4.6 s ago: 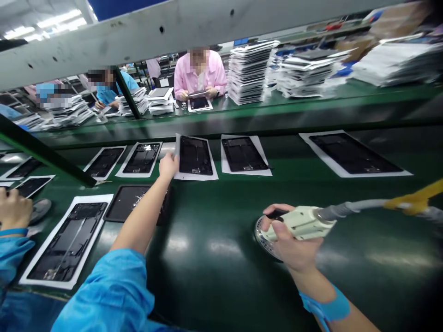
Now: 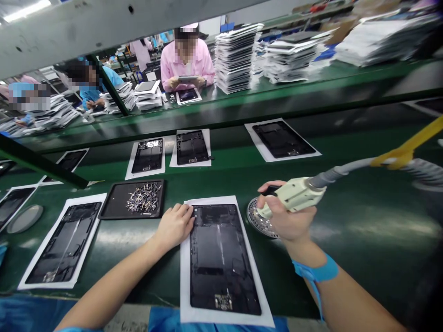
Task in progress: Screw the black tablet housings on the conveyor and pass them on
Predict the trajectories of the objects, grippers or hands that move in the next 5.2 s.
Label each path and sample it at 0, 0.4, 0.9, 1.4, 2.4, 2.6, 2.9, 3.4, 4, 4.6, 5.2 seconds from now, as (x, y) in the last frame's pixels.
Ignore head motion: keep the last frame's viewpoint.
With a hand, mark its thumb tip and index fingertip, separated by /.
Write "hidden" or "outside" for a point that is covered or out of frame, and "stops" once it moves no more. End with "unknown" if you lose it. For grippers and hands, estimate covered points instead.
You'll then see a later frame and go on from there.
pale green electric screwdriver: (294, 196) (301, 189) (288, 184) (288, 183) (198, 192) (199, 187) (279, 183) (290, 184) (284, 189) (296, 193) (249, 232)
black tablet housing on white sheet: (221, 256) (221, 256) (221, 256) (221, 256) (221, 256) (221, 256) (221, 256) (223, 225) (219, 219) stops
left hand: (192, 217)/(193, 211) (191, 205)/(190, 209) (192, 205)/(191, 208) (192, 204)/(192, 208) (193, 204)/(192, 208) (191, 205)/(191, 208) (196, 204)/(198, 200) (217, 184)/(214, 187) (218, 184)/(216, 185) (218, 183)/(217, 185) (218, 179)/(217, 182)
right hand: (263, 194)/(266, 189) (268, 187)/(273, 181) (262, 183)/(268, 178) (262, 181)/(267, 177) (180, 197)/(185, 187) (183, 195)/(188, 185) (248, 183)/(253, 174) (262, 183)/(268, 177) (257, 188)/(264, 180) (264, 192)/(268, 183) (228, 240)/(224, 221)

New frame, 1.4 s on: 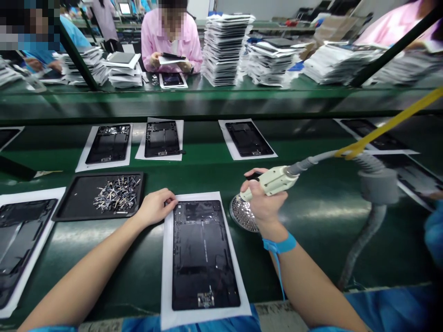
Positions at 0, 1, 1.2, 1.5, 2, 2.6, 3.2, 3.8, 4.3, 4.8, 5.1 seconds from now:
pale green electric screwdriver: (273, 182) (185, 188) (186, 183) (270, 182) (275, 183) (271, 188) (284, 193) (240, 232) (233, 236) (277, 203) (275, 200)
black tablet housing on white sheet: (203, 253) (203, 253) (203, 253) (203, 253) (208, 222) (206, 217) (206, 217) (206, 217) (206, 217) (180, 174) (155, 136)
left hand: (176, 201)/(174, 204) (176, 200)/(174, 204) (174, 201)/(174, 204) (179, 200)/(181, 196) (201, 179)/(198, 182) (203, 179)/(199, 180) (202, 178)/(201, 180) (202, 174)/(201, 177) (183, 200)/(170, 203) (151, 166)/(152, 169) (134, 137)/(134, 141)
right hand: (249, 179)/(254, 175) (164, 195)/(170, 183) (168, 192)/(173, 180) (240, 181)/(245, 172) (250, 181)/(255, 175) (245, 186)/(252, 178) (254, 191)/(257, 182) (218, 241)/(214, 220) (212, 243)/(209, 225) (249, 201)/(250, 194) (246, 197)/(248, 191)

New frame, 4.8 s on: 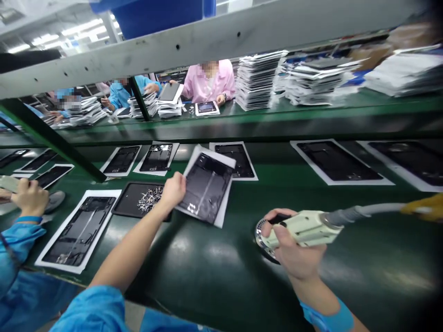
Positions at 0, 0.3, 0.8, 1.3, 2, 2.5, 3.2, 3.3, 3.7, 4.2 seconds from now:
pale green electric screwdriver: (305, 230) (303, 226) (303, 225) (303, 225) (306, 222) (306, 219) (303, 220) (304, 220) (306, 221) (308, 222)
black tablet housing on white sheet: (206, 187) (189, 156) (174, 159) stops
black tablet housing on white sheet: (156, 157) (156, 157) (156, 157) (151, 155) (191, 184) (230, 271) (231, 276) stops
left hand: (183, 179)/(183, 182) (172, 155)/(171, 158) (147, 172)/(151, 173) (141, 174)/(147, 173) (183, 202)/(187, 204) outside (166, 192)/(166, 196) (167, 193)/(167, 197) (166, 187)/(166, 188) (202, 220)/(202, 223)
right hand: (272, 222)/(275, 216) (270, 218)/(273, 213) (269, 219)/(271, 213) (267, 216)/(270, 213) (273, 214)/(277, 208) stops

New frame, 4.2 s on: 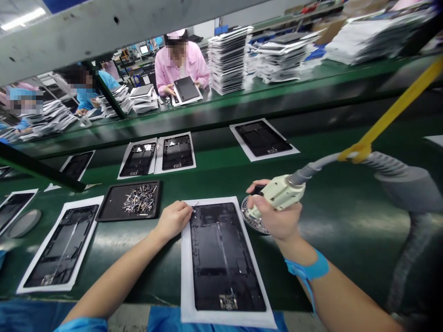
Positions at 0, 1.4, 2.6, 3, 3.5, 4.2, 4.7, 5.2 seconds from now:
pale green electric screwdriver: (281, 193) (286, 180) (283, 185) (202, 190) (197, 191) (284, 181) (279, 185) (277, 185)
black tablet housing on white sheet: (224, 255) (224, 255) (224, 255) (224, 255) (224, 255) (222, 251) (215, 207) (215, 208)
left hand: (190, 211)/(191, 214) (192, 207)/(188, 212) (192, 206)/(190, 211) (192, 206)/(190, 212) (193, 207)/(191, 211) (212, 200)/(209, 203) (205, 173)/(204, 176) (205, 173)/(205, 176)
right hand: (251, 194)/(255, 186) (260, 179)/(265, 173) (254, 181)/(260, 176) (184, 196)/(188, 186) (180, 198)/(184, 188) (253, 181)/(258, 174) (252, 184)/(258, 177) (252, 185)/(258, 176)

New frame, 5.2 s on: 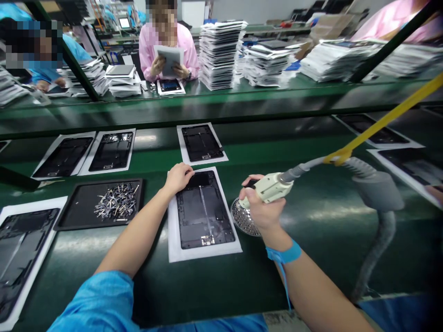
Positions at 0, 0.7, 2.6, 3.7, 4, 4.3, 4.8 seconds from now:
pale green electric screwdriver: (270, 189) (236, 222) (272, 205) (271, 195) stops
black tablet housing on white sheet: (111, 151) (111, 151) (87, 155) (205, 250) (210, 260) stops
left hand: (192, 172)/(192, 175) (194, 173)/(194, 176) (84, 178)/(92, 175) (237, 312)/(227, 308) (244, 331)/(233, 321) (154, 222)/(156, 223) (129, 195)/(132, 200)
right hand: (244, 188)/(251, 179) (211, 229)/(209, 213) (243, 201)/(243, 195) (246, 194)/(247, 187) stops

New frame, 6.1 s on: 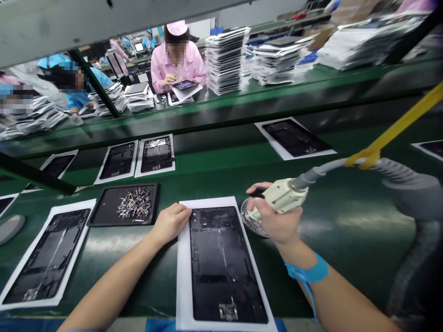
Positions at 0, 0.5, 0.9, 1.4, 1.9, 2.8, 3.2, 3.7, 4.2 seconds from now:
pale green electric screwdriver: (282, 197) (292, 194) (279, 192) (277, 191) (215, 193) (216, 191) (279, 194) (278, 194) (283, 207)
left hand: (188, 214)/(191, 215) (192, 224)/(192, 216) (188, 209)/(191, 211) (189, 210)/(191, 212) (189, 209)/(193, 212) (188, 210)/(192, 212) (188, 209)/(192, 211) (188, 210)/(192, 211) (208, 201)/(206, 204)
right hand: (252, 197)/(256, 190) (258, 193)/(262, 187) (251, 191)/(256, 184) (250, 191)/(256, 185) (196, 198)/(199, 188) (196, 196)/(199, 186) (251, 193)/(257, 186) (249, 193)/(255, 185) (252, 206)/(256, 195)

